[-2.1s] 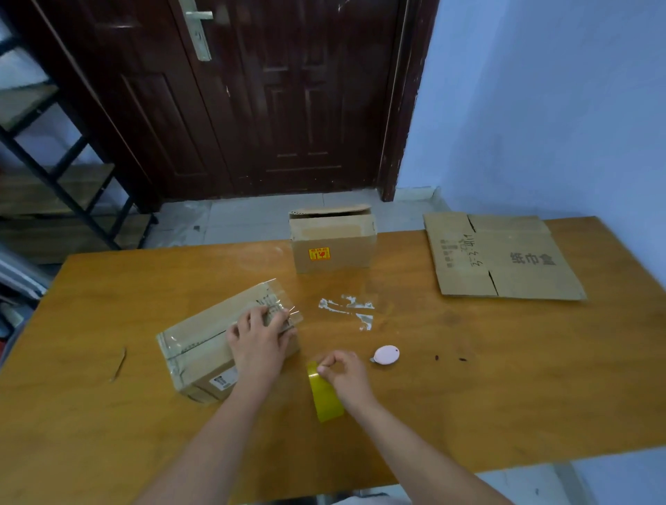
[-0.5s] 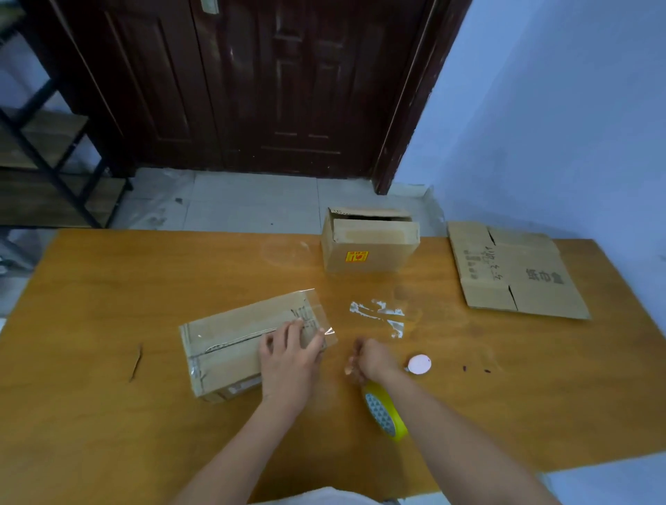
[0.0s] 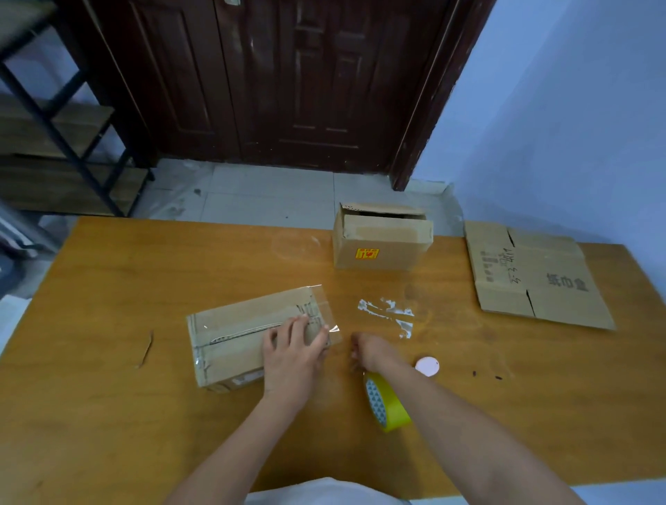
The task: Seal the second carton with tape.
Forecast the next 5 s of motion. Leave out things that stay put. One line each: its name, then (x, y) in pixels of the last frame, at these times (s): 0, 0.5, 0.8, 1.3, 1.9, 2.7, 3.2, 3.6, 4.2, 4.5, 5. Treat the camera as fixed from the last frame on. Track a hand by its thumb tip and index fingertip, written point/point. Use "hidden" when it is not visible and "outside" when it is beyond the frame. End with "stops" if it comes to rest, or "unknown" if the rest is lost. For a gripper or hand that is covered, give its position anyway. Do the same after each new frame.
small brown carton with white label: (258, 337) (257, 338) (258, 338) (258, 335) (256, 336) (252, 350) stops
left hand: (319, 357)/(317, 332) (319, 358)/(317, 333) (322, 364)/(318, 338) (307, 303)/(290, 277) (304, 313)/(287, 281) (303, 335)/(293, 306) (304, 334)/(292, 305) (304, 334)/(290, 311) (304, 334)/(291, 300) stops
right hand: (354, 354)/(355, 349) (360, 346)/(357, 343) (356, 343)/(366, 333) (354, 290)/(353, 298) (318, 312)/(309, 306) (317, 311)/(310, 309) (319, 317)/(318, 319) (327, 335)/(310, 318) (332, 343)/(315, 336) (329, 387)/(328, 365) (322, 376)/(330, 370)

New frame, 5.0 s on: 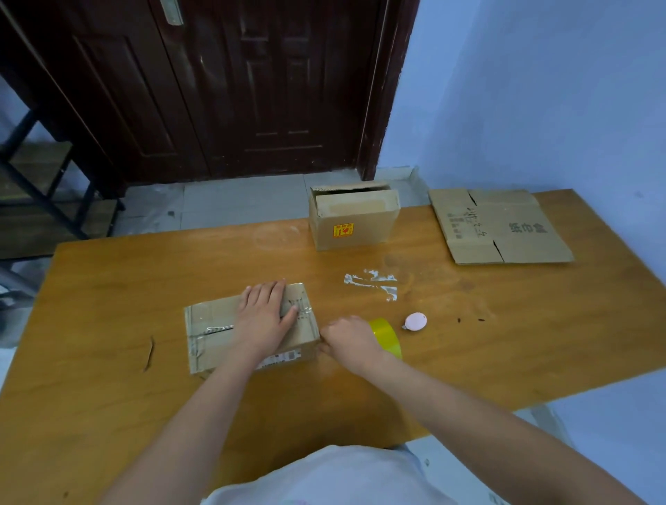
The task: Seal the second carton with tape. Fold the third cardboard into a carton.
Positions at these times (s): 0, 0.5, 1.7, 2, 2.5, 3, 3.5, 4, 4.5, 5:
small brown carton with white label: (251, 329) (250, 329) (256, 332) (261, 322) (258, 267) (275, 298) (293, 286) (370, 257) (378, 248) (372, 243)
left hand: (297, 304)/(281, 277) (296, 303)/(281, 282) (171, 263)/(166, 261) (167, 290)/(199, 321) (203, 285)/(188, 268) (208, 300)/(204, 285) (259, 278)/(247, 258) (362, 264)/(336, 229) (357, 252)/(350, 228) (476, 233)/(474, 217)
right hand: (319, 340)/(326, 335) (317, 340)/(327, 336) (322, 271)/(326, 293) (311, 264)/(306, 303) (323, 245)/(318, 240) (332, 266)/(336, 260) (330, 265)/(336, 241) (408, 243)/(413, 225) (417, 230)/(413, 211) (536, 230)/(529, 226)

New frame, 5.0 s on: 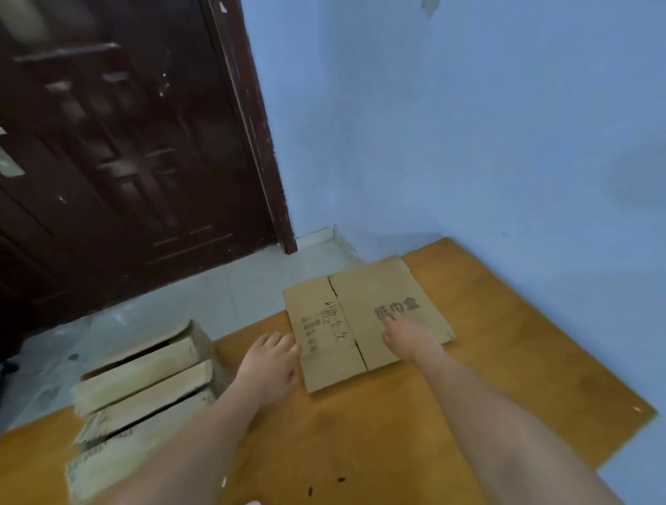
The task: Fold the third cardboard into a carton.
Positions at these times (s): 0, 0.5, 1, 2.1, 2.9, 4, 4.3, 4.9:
larger brown carton with printed Chinese characters: (366, 322) (369, 322) (370, 317) outside outside outside outside outside
left hand: (298, 366)/(301, 338) (319, 343)/(313, 325) (311, 308)/(298, 303) outside outside outside outside outside
right hand: (385, 326)/(384, 317) (423, 302)/(428, 293) (424, 291)/(437, 289) outside outside outside outside outside

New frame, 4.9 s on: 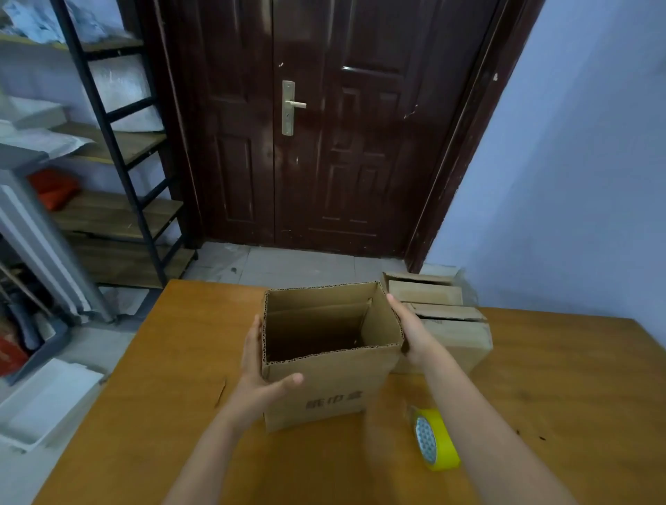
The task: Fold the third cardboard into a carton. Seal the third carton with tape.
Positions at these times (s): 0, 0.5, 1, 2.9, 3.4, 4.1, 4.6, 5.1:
yellow roll of clear tape: (436, 439) (436, 439) (436, 439) (438, 429) (434, 445) (492, 338) (350, 226) (321, 257)
left hand: (307, 382)/(261, 309) (307, 331)/(304, 308) (302, 315)/(310, 315) (396, 451)/(407, 450) (401, 422)/(402, 427) (454, 284)/(462, 294) (307, 225)/(319, 230) (295, 227)/(306, 232)
right hand: (383, 293)/(371, 305) (373, 337)/(376, 308) (358, 342)/(357, 334) (422, 399)/(429, 398) (418, 411)/(420, 415) (496, 311)/(492, 296) (375, 209)/(396, 201) (338, 256)/(356, 247)

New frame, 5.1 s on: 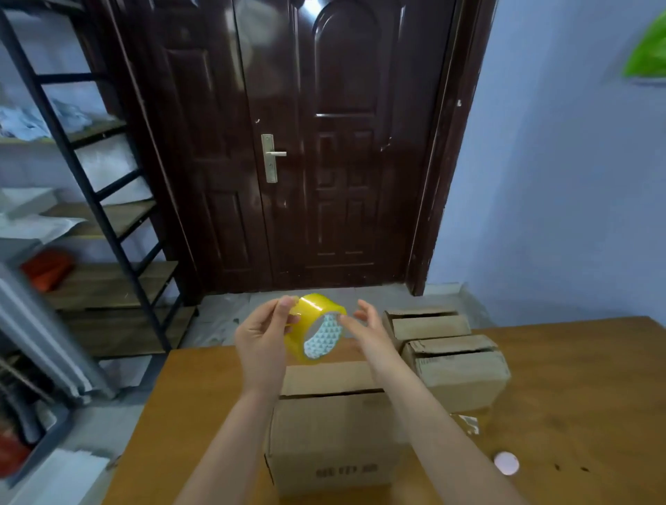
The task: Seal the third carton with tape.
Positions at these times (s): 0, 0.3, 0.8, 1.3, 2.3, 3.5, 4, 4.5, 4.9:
larger brown carton with printed Chinese characters: (335, 427) (335, 427) (335, 427) (335, 427) (335, 427) (342, 418) (331, 346) (340, 423) (341, 423)
yellow roll of clear tape: (315, 328) (344, 310) (377, 311) (421, 328) (501, 385) (458, 476) stops
left hand: (286, 297)/(298, 300) (290, 288)/(308, 291) (317, 302)/(327, 304) (360, 325)/(361, 324) (421, 367)/(426, 377) (283, 377)/(288, 389) (289, 397)/(278, 373) (291, 489)/(284, 459) (259, 398)/(258, 390)
right hand: (335, 314)/(352, 298) (352, 315)/(355, 293) (385, 313)/(390, 289) (430, 332)/(436, 306) (507, 394)/(517, 365) (398, 362)/(389, 382) (381, 398)/(388, 363) (400, 490)/(396, 462) (416, 383)/(406, 374)

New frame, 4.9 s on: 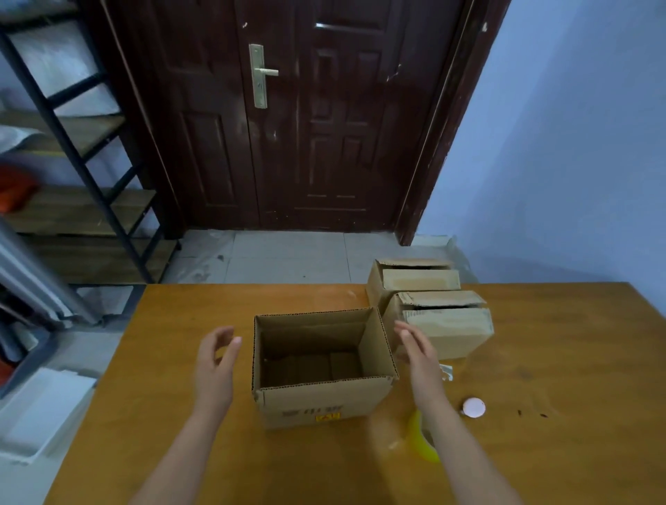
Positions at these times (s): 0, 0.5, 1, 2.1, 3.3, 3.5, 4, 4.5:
yellow roll of clear tape: (427, 435) (427, 435) (427, 435) (427, 435) (475, 430) (518, 404) (489, 326) (452, 311)
left hand: (238, 341)/(237, 333) (295, 347)/(287, 314) (303, 342)/(303, 315) (318, 370)/(308, 343) (415, 424)/(421, 428) (437, 379)/(444, 388) (352, 266)/(360, 276) (275, 292)/(286, 304)
right hand: (402, 335)/(392, 325) (355, 339)/(351, 331) (336, 380)/(342, 385) (412, 356)/(403, 350) (463, 439)/(466, 423) (481, 403)/(491, 391) (440, 296)/(449, 255) (463, 299)/(451, 264)

